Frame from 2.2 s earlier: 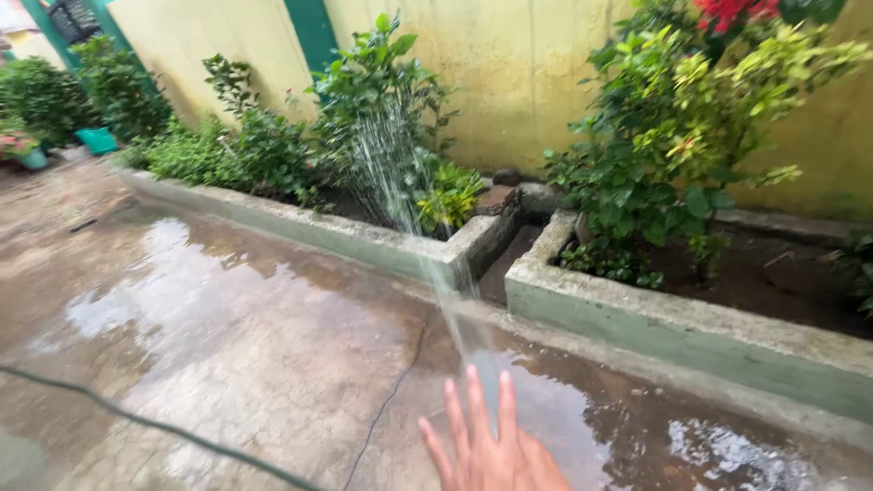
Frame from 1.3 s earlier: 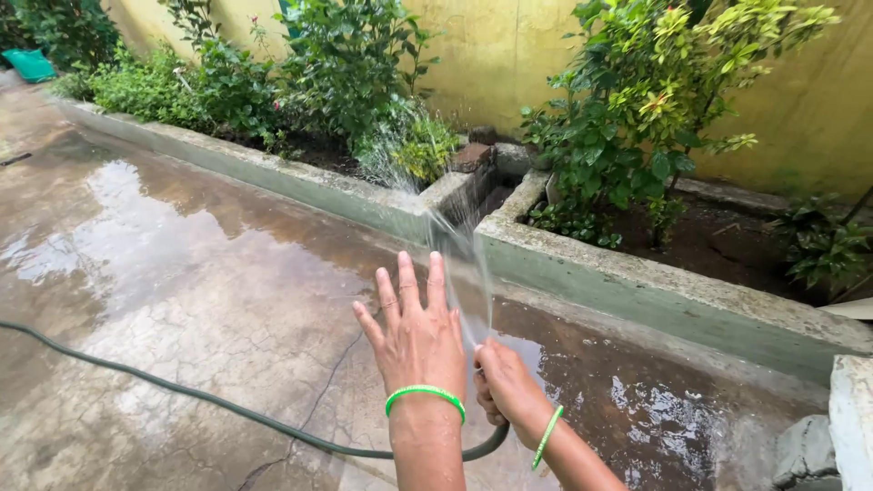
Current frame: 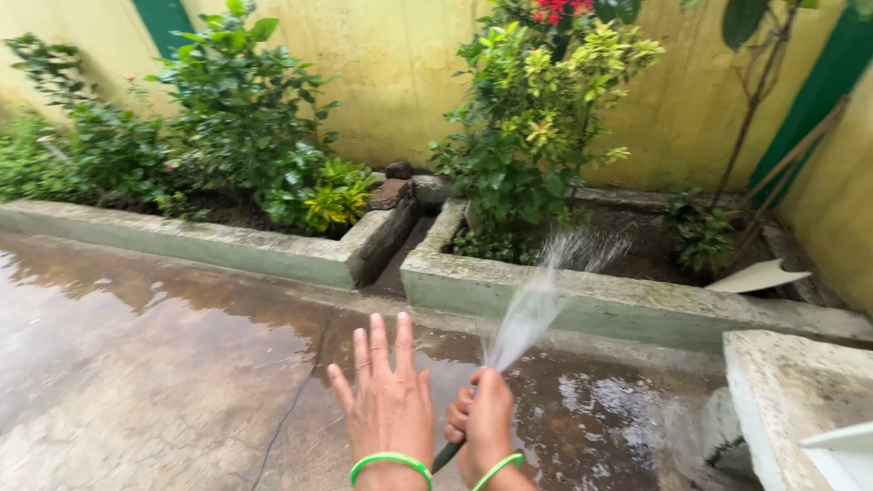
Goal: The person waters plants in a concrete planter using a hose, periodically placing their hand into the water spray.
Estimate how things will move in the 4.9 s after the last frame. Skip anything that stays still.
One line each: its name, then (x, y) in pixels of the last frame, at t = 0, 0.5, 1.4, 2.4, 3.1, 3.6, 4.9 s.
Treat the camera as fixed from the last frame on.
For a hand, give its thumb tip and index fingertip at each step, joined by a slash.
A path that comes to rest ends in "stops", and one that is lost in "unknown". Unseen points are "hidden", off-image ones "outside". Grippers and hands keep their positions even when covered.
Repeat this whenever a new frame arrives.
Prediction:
dark green garden hose: (449, 451) (458, 441) (430, 459) outside outside outside outside
left hand: (422, 374)/(401, 309) (426, 379)/(404, 311) (394, 387)/(367, 330) (380, 396)/(351, 342) (377, 413)/(336, 360) (378, 424)/(336, 359) (356, 426)/(320, 378)
right hand: (483, 374)/(474, 382) (484, 381)/(475, 386) (419, 400)/(410, 414) (417, 416)/(429, 426) (425, 418)/(431, 436) (420, 423)/(419, 447) (410, 456)/(416, 461)

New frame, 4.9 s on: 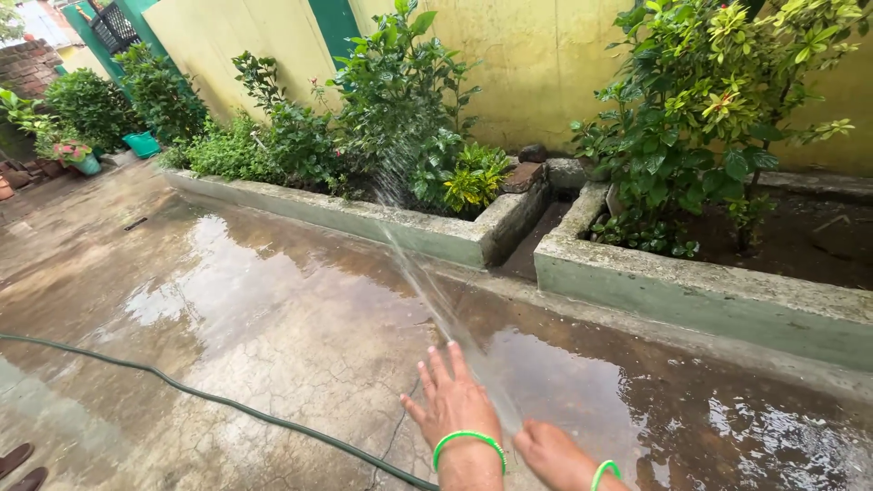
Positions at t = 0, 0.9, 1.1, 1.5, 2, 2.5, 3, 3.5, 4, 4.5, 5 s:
dark green garden hose: (428, 486) (557, 485) (563, 482) (576, 486) (570, 487) (568, 489) (571, 490) (568, 488) outside (555, 458) (340, 458)
left hand: (479, 389)/(449, 340) (499, 392)/(472, 346) (511, 390)/(486, 341) (523, 388)/(497, 340) (525, 389)/(500, 340) (524, 389)/(502, 342) (525, 389)/(502, 341) (527, 388)/(502, 343) (527, 391)/(503, 345) (521, 435)/(493, 382) (504, 436)/(483, 386)
right hand: (520, 433)/(525, 440) (535, 423)/(536, 436) (540, 419)/(541, 431) (560, 405)/(560, 416) (560, 409)/(556, 419) (559, 412)/(555, 421) (563, 400)/(560, 414) (567, 403)/(563, 410) (558, 410)/(555, 423) (552, 436)/(545, 457) (508, 452)/(486, 439)

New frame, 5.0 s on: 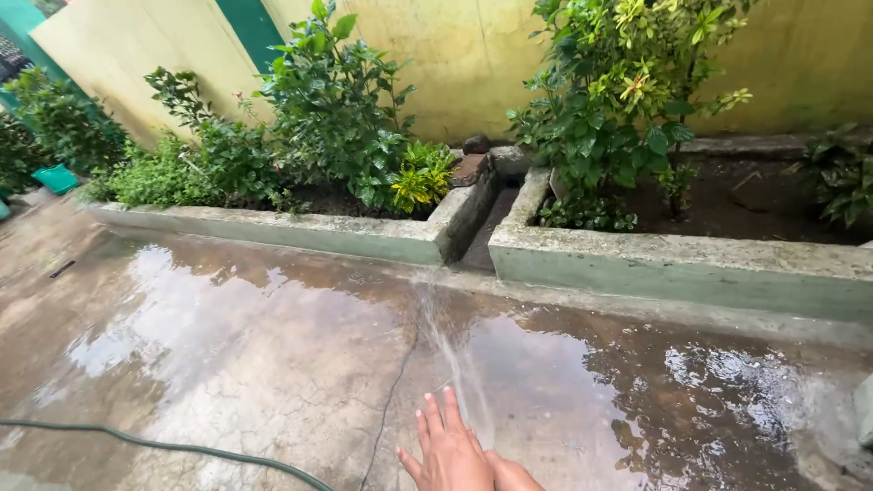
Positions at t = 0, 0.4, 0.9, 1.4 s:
dark green garden hose: (319, 486) (495, 464) (489, 427) (487, 428)
left hand: (468, 437)/(443, 392) (478, 446)/(451, 400) (457, 438)/(434, 386) (432, 427)/(401, 383)
right hand: (483, 444)/(461, 435) (494, 443)/(477, 458) (485, 426)/(489, 429) (482, 428)/(491, 434)

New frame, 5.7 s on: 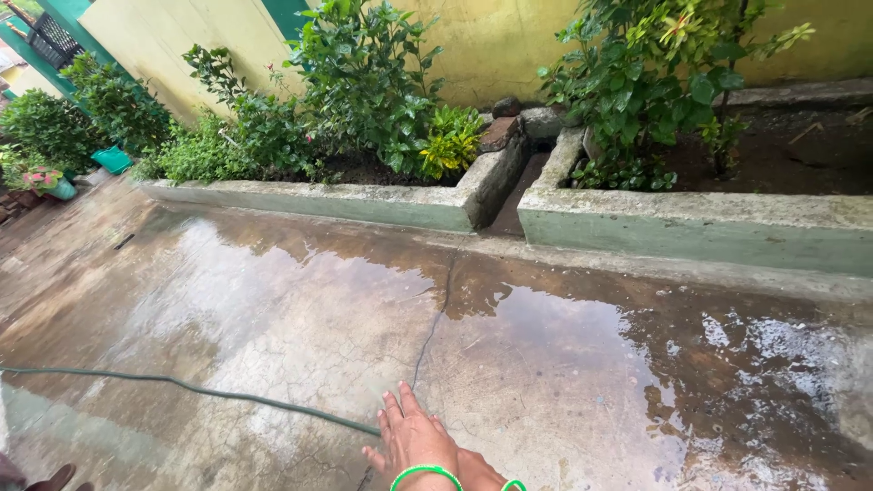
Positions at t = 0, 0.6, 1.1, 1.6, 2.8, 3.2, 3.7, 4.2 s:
dark green garden hose: hidden (472, 441) (511, 458) (523, 450) (520, 383) (533, 451) (511, 375) (508, 373)
left hand: (432, 420)/(399, 388) (472, 435)/(419, 391) (466, 413)/(442, 375) (484, 403)/(461, 364) (510, 399)/(470, 355) (521, 413)/(469, 356) (499, 413)/(457, 360) (493, 418)/(458, 364)

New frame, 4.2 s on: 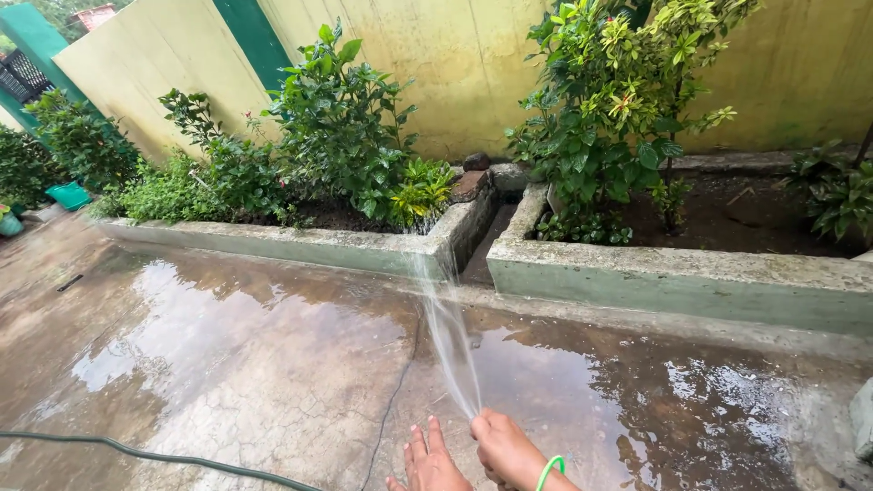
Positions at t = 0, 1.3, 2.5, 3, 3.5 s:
dark green garden hose: (479, 428) (462, 445) (549, 378) (522, 378) (537, 381)
left hand: (464, 477)/(428, 419) (436, 438)/(413, 380) unknown
right hand: (478, 423)/(476, 437) (464, 436)/(470, 449) (557, 362)/(547, 372) (526, 370)/(521, 376) (544, 372)/(536, 375)

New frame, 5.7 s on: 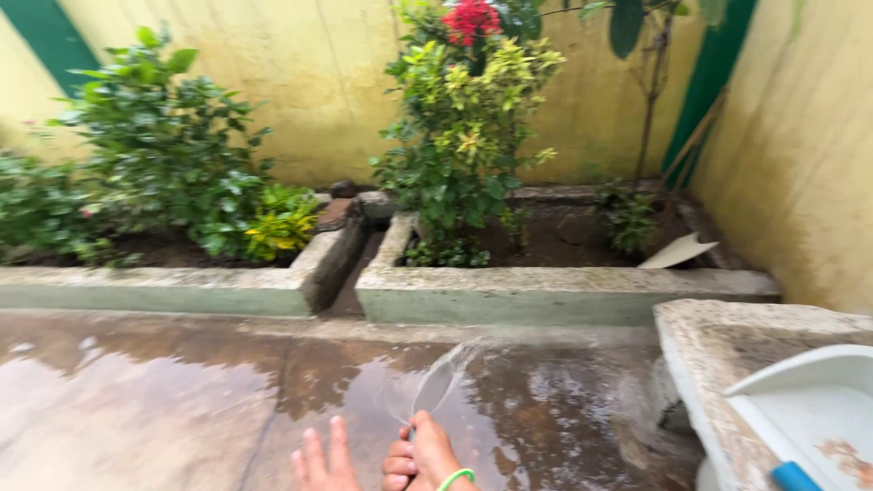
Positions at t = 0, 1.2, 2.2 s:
dark green garden hose: (412, 436) (358, 456) (356, 459)
right hand: (409, 423)/(406, 433) (358, 453)/(353, 463) (356, 453)/(357, 462)

